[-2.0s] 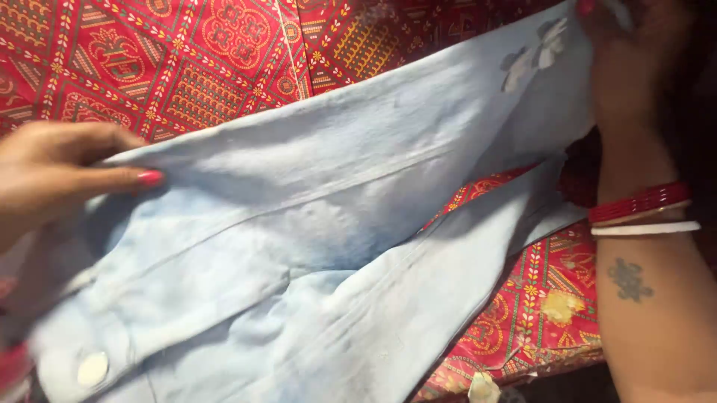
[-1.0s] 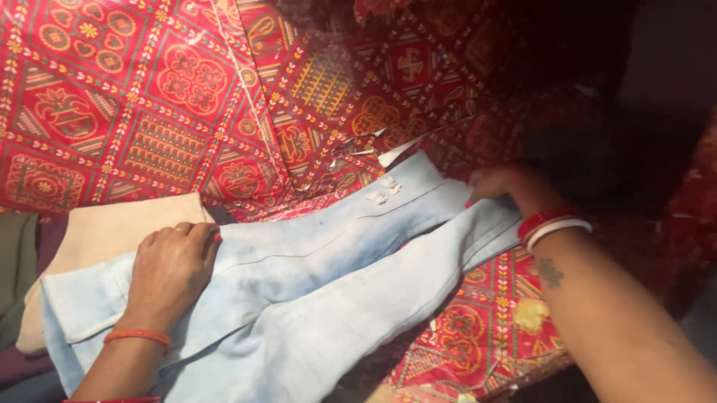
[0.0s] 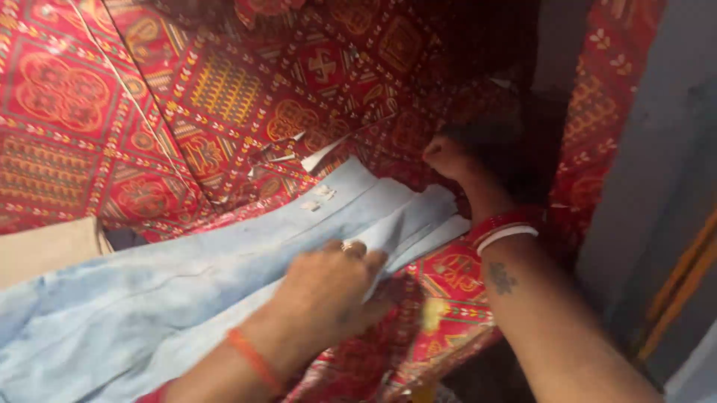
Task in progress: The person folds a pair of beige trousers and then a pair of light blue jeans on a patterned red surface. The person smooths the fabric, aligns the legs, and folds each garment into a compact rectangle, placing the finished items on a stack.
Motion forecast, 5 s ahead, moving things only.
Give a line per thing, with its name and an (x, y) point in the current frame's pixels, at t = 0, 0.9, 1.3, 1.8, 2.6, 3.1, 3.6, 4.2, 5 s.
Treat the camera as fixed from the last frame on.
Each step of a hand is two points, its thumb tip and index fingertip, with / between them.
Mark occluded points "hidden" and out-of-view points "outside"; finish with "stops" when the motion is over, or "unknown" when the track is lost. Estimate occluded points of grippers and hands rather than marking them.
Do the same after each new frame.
light blue jeans: (207, 302) (214, 332) (232, 339) (238, 332) (240, 295) (223, 354) (225, 354) (230, 347) (258, 316)
left hand: (369, 306)/(363, 268) (324, 245)/(310, 256) (336, 253)/(322, 257) (345, 259)/(331, 261) outside/(72, 393) outside outside (322, 370)/(307, 312) (337, 299)/(331, 269)
right hand: (426, 160)/(427, 160) (353, 256)/(325, 222) (389, 193)/(365, 175) (373, 207)/(343, 198) (426, 135)/(412, 125) (518, 175)/(491, 174) (527, 231)/(485, 212) (416, 264)/(424, 226) (406, 189)/(419, 187)

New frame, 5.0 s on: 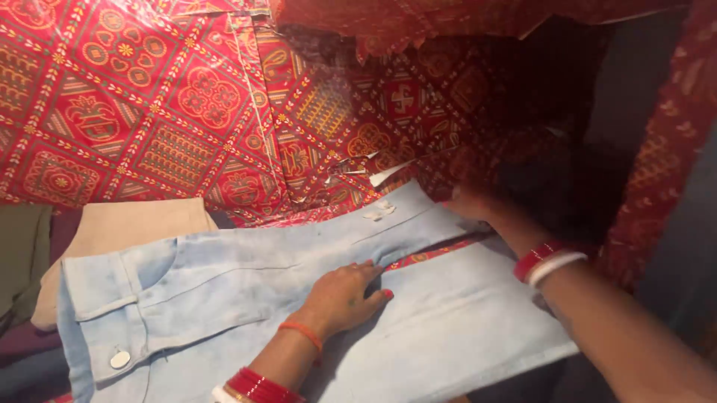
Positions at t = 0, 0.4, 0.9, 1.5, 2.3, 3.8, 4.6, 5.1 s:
light blue jeans: (303, 305) (307, 297) (319, 299) (323, 311) stops
left hand: (385, 297)/(378, 270) (388, 296)/(382, 273) (372, 276)/(370, 263) (319, 241)/(308, 248) (373, 266)/(369, 246) (349, 262)/(327, 239) (356, 269)/(339, 244) (294, 271)/(271, 249)
right hand: (445, 210)/(456, 210) (439, 222)/(445, 214) (451, 214)/(458, 204) (401, 225)/(402, 208) (384, 238)/(377, 218) (379, 235)/(372, 217) (374, 247)/(367, 225) (387, 238)/(380, 217)

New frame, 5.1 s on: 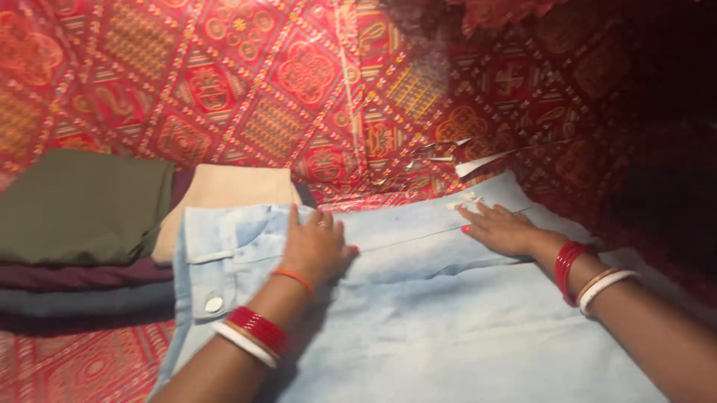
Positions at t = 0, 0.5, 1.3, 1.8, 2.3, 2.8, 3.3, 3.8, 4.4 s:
left hand: (361, 252)/(343, 226) (324, 243)/(309, 205) (306, 281)/(293, 232) (319, 342)/(305, 277) (265, 371)/(250, 311) (290, 346)/(274, 294) (290, 343)/(277, 292) (290, 342)/(278, 290) (286, 348)/(282, 297)
right hand: (467, 234)/(461, 210) (374, 270)/(370, 244) (371, 265)/(371, 239) (374, 264)/(374, 238) (377, 262)/(376, 238) (390, 249)/(391, 229) (413, 352)/(407, 295) (563, 282)/(578, 247) (609, 299)/(613, 263)

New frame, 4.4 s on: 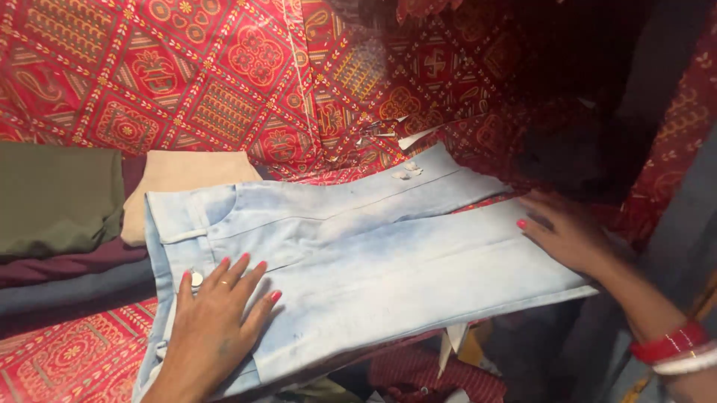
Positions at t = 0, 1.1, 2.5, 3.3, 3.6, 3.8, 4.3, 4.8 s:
light blue jeans: (336, 252) (337, 255) (354, 220) (347, 212) (345, 217) (344, 216) (353, 210) (350, 201)
left hand: (276, 308)/(264, 267) (194, 372)/(203, 334) (205, 219)/(191, 211) (177, 219)/(170, 208) (177, 212)/(170, 205) (175, 213)/(167, 211) (179, 218)/(168, 196) (186, 222)/(177, 204)
right hand: (521, 232)/(521, 206) (573, 216)/(563, 201) (468, 165)/(469, 158) (458, 156)/(457, 159) (446, 147)/(446, 137) (442, 157)/(442, 155) (443, 154)/(442, 135) (453, 125)/(461, 134)

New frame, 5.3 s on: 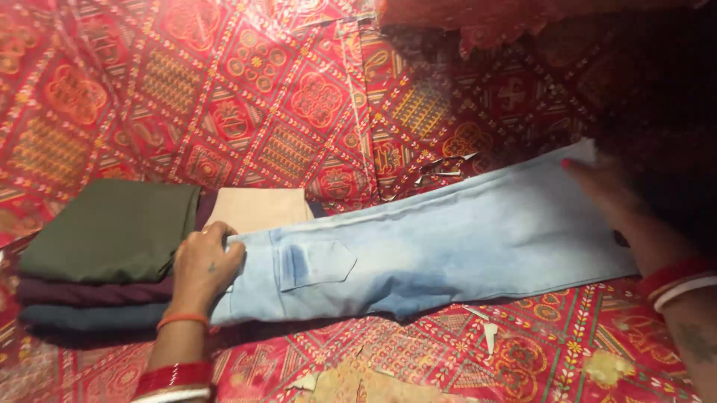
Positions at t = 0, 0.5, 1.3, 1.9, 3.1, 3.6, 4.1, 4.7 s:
light blue jeans: (398, 252) (403, 246) (379, 254) (366, 308) (349, 309) stops
left hand: (238, 242)/(230, 230) (234, 245)/(221, 234) (132, 201)/(141, 203) (187, 250)/(185, 248) (441, 289)/(419, 254) (439, 291)/(417, 255) (437, 294)/(416, 259) (433, 292)/(417, 261)
right hand: (565, 162)/(570, 160) (582, 146)/(586, 141) (622, 115)/(626, 111) (544, 232)/(561, 235) (486, 247)/(495, 225) (516, 227)/(513, 216) (522, 240)/(517, 222) (522, 239)/(517, 222)

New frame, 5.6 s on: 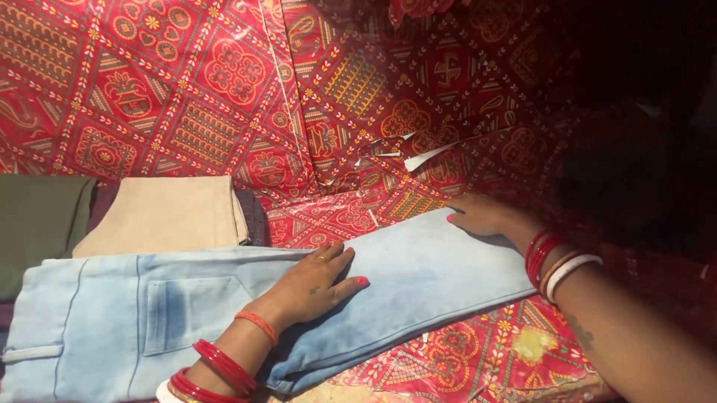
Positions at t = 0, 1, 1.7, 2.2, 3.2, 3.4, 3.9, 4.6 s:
left hand: (363, 285)/(348, 251) (361, 285)/(346, 251) (375, 298)/(359, 254) (365, 284)/(338, 248) (372, 295)/(347, 249) stops
right hand: (450, 219)/(446, 202) (450, 220)/(443, 205) (394, 250)/(387, 232) (418, 232)/(415, 213) (416, 234)/(411, 216) (434, 223)/(431, 207) (388, 258)/(377, 234) (387, 251)/(379, 229)

